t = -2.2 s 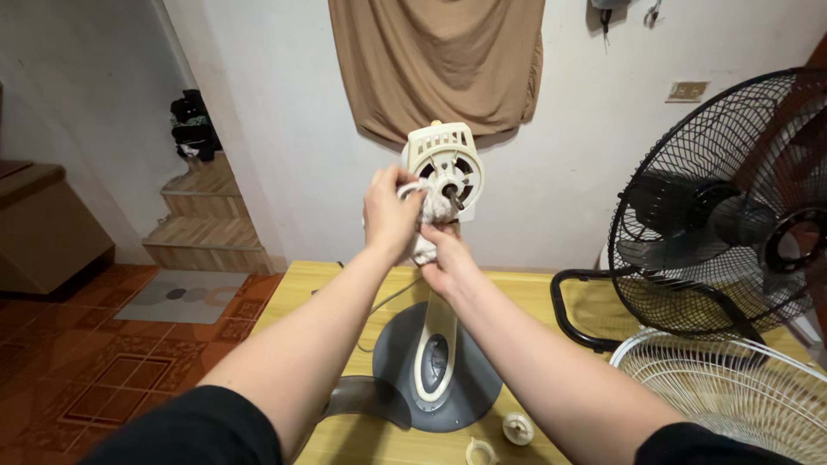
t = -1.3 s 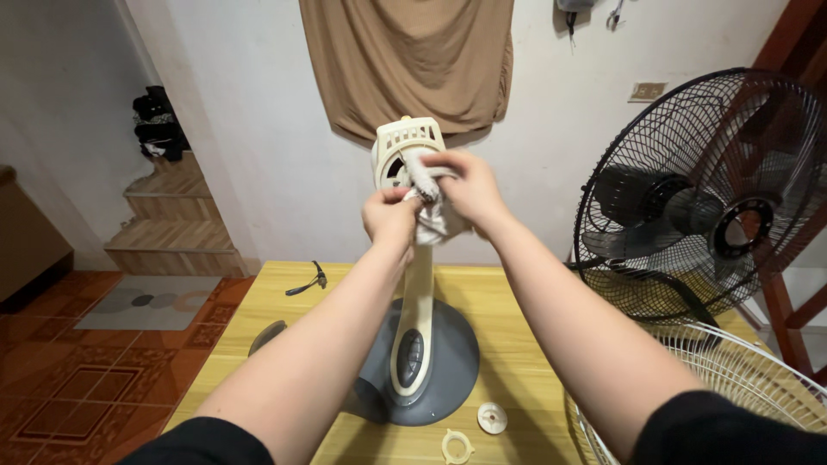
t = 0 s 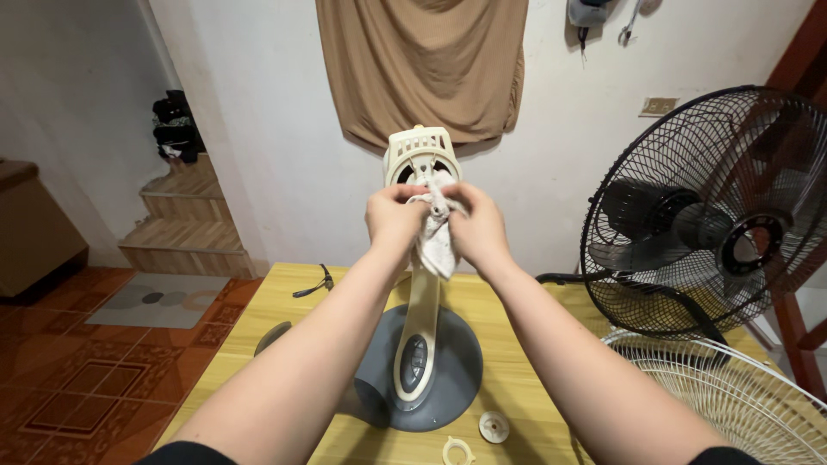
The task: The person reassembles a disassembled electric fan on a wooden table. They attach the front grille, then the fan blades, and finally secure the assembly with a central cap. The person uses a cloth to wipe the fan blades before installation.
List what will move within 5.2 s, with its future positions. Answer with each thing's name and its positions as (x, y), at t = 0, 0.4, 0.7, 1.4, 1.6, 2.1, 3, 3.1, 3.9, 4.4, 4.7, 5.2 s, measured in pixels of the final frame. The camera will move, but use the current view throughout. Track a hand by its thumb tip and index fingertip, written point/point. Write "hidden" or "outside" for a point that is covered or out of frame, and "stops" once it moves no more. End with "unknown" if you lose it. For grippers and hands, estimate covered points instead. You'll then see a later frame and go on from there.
white cleaning cloth: (435, 226) (427, 218) (432, 221) (458, 244) (458, 197) (443, 209) (418, 219) (415, 211) (413, 222) (421, 233) (391, 250) (427, 151)
left hand: (426, 207)/(423, 196) (421, 207)/(417, 195) (419, 202)/(423, 191) (437, 239)/(422, 240) (449, 221)/(441, 222) (436, 223)/(440, 221) (408, 192)/(396, 193) (408, 181)/(398, 177) (407, 182)/(413, 173) (415, 216)/(411, 208) (387, 214)/(384, 212) (418, 124)/(423, 109)
right hand: (453, 210)/(441, 190) (445, 205)/(430, 188) (436, 221)/(440, 195) (478, 242)/(474, 215) (481, 203)/(462, 179) (449, 195)/(446, 180) (431, 221)/(427, 208) (426, 219)/(420, 209) (421, 211)/(419, 196) (436, 216)/(438, 195) (398, 246)/(407, 225) (433, 155)/(445, 133)

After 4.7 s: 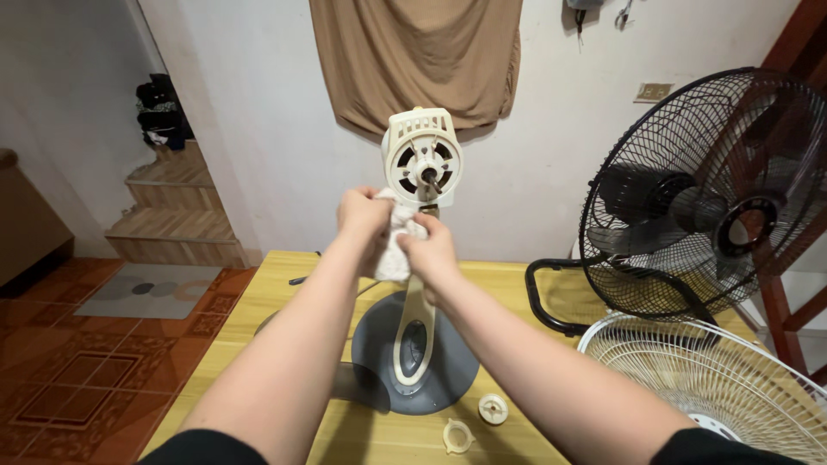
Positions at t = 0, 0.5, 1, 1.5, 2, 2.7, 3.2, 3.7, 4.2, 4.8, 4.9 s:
white cleaning cloth: (394, 239) (430, 138) (372, 169) (432, 177) (414, 198) (434, 197) (418, 321) (390, 410) (374, 428) stops
dark translucent three-blade fan propeller: (339, 381) (339, 381) (339, 381) (339, 381) (339, 381) (339, 381) (339, 381) (339, 381) (339, 381) (253, 331) (252, 334)
left hand: (389, 203)/(387, 201) (421, 110)/(427, 95) (361, 159)/(358, 157) (416, 151)/(410, 140) (409, 207)/(408, 196) (404, 167)/(411, 179) (380, 276)/(392, 300) (357, 373)/(356, 391) (331, 392)/(325, 397) (301, 392)/(294, 401) (300, 394)/(294, 400)
right hand: (401, 235)/(410, 213) (436, 143)/(448, 121) (382, 165)/(373, 150) (443, 168)/(449, 149) (436, 212)/(414, 199) (454, 205)/(429, 183) (435, 301)/(417, 286) (409, 387)/(400, 374) (399, 405)/(393, 392) stops

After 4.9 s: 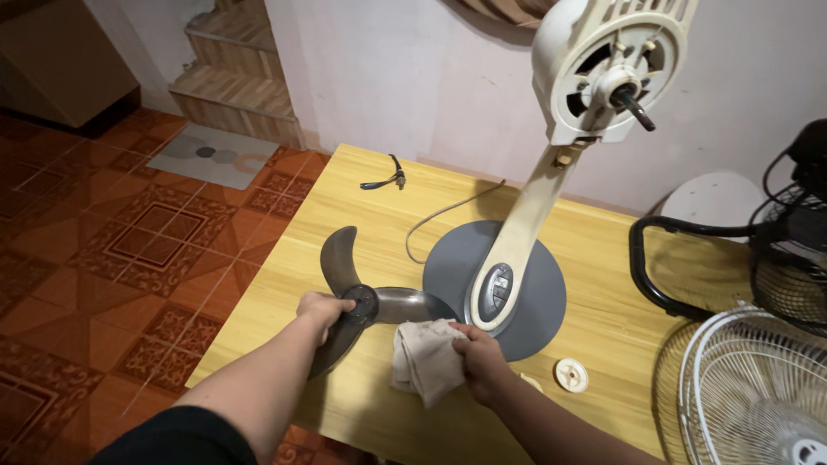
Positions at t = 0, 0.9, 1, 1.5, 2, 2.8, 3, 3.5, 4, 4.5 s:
white cleaning cloth: (429, 359) (573, 309) (573, 319) (699, 348) (678, 325) (629, 318) (594, 356) (577, 308) (619, 208) (595, 227)
dark translucent three-blade fan propeller: (358, 305) (627, 441) outside outside outside outside outside outside outside outside
left hand: (353, 304)/(347, 308) (485, 322)/(473, 311) (509, 328)/(493, 315) (563, 354)/(540, 333) (574, 344)/(548, 311) (571, 346)/(545, 311) (563, 344)/(539, 313) (576, 357)/(562, 311) (603, 385)/(581, 337) (585, 377)/(566, 332)
right hand: (455, 342)/(446, 328) (573, 302)/(629, 267) (574, 325)/(586, 291) (720, 351)/(724, 325) (708, 328)/(699, 302) (643, 315)/(622, 286) (597, 348)/(571, 321) (575, 343)/(593, 244) (622, 226)/(632, 184) (597, 262)/(596, 221)

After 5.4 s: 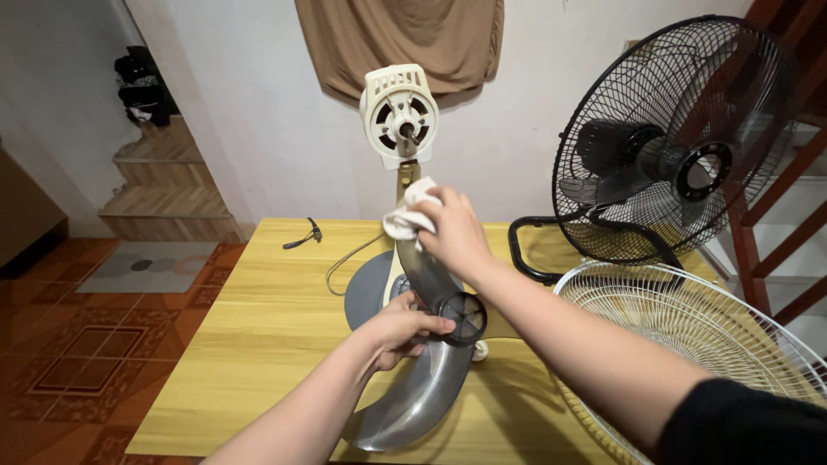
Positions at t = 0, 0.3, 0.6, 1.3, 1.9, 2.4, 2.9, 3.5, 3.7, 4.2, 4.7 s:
white cleaning cloth: (410, 213) (392, 251) (401, 253) (466, 237) (435, 247) (455, 235) (448, 233) (449, 294) (447, 295) (470, 285) (470, 294)
dark translucent three-blade fan propeller: (461, 318) (439, 318) (433, 310) (410, 296) (410, 290) (412, 286) (408, 287) (407, 284) (410, 278) (428, 274) (427, 305)
left hand: (450, 327)/(433, 309) (437, 319)/(425, 303) (432, 316)/(429, 303) (409, 308)/(410, 302) (410, 301)/(410, 296) (412, 299)/(411, 292) (408, 298)/(406, 294) (408, 296)/(407, 292) (414, 289)/(416, 285) (399, 283)/(397, 297) (422, 290)/(417, 293)
right hand: (421, 232)/(410, 207) (409, 272)/(395, 249) (414, 271)/(402, 250) (475, 255)/(466, 231) (446, 275)/(432, 248) (465, 255)/(456, 230) (458, 258)/(449, 233) (445, 293)/(443, 271) (443, 304)/(447, 269) (467, 291)/(463, 263) (474, 303)/(452, 276)

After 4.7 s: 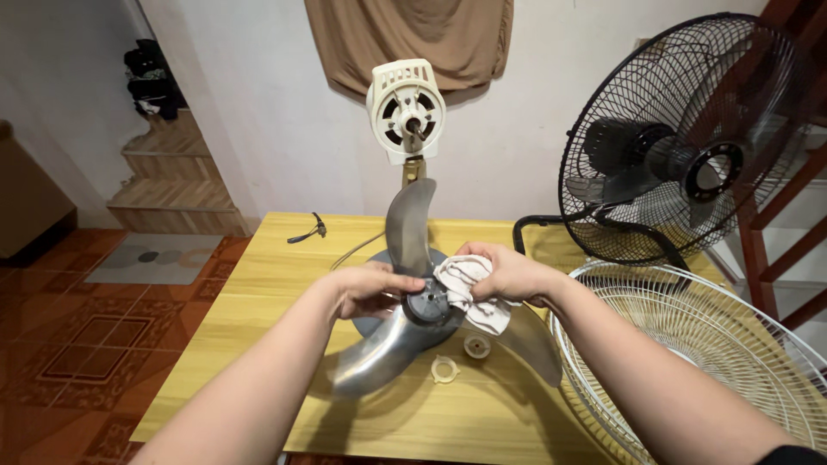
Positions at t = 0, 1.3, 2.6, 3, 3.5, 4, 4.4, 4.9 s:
white cleaning cloth: (470, 289) (482, 237) (436, 249) (446, 253) (508, 280) (413, 352) (376, 361) (370, 366)
dark translucent three-blade fan propeller: (428, 300) (407, 288) (409, 284) (399, 292) (325, 304) (322, 325) (319, 339) (316, 345)
left hand: (422, 284)/(418, 287) (394, 285)/(401, 288) (396, 281)/(402, 285) (386, 288)/(393, 292) (312, 305)/(316, 308) (314, 326)/(318, 326) (313, 339)/(316, 341) (312, 350)/(309, 355)
right hand: (474, 298)/(453, 271) (499, 258)/(484, 232) (447, 277)/(429, 254) (459, 276)/(442, 255) (518, 286)/(517, 269) (409, 345)/(405, 336) (368, 357)/(361, 349) (365, 364)/(358, 355)

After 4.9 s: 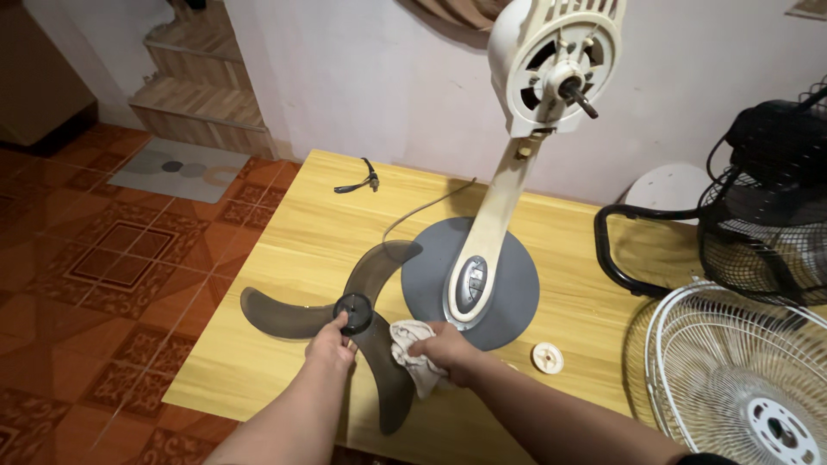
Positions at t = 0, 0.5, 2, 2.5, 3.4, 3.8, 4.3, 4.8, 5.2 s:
white cleaning cloth: (416, 354) (413, 353) (610, 369) (648, 300) (607, 281) (603, 284) (595, 298) (599, 273) (613, 288)
round cream blade cap: (547, 358) (547, 358) (562, 339) (588, 292) (594, 312) (591, 307) (598, 276) (587, 303) (608, 299)
left hand: (346, 315)/(342, 319) (345, 312)/(338, 319) (571, 356)/(556, 328) (553, 266)/(584, 281) (564, 277)/(577, 274) (572, 283)/(574, 269) (590, 287)/(566, 246) (578, 289)/(574, 272) (601, 327)/(584, 273)
right hand: (412, 352)/(403, 339) (412, 352)/(407, 336) (613, 367)/(612, 355) (661, 334)/(655, 300) (621, 295)/(608, 265) (610, 279)/(601, 263) (600, 290)/(596, 266) (611, 287)/(603, 262) (616, 278)/(602, 250)

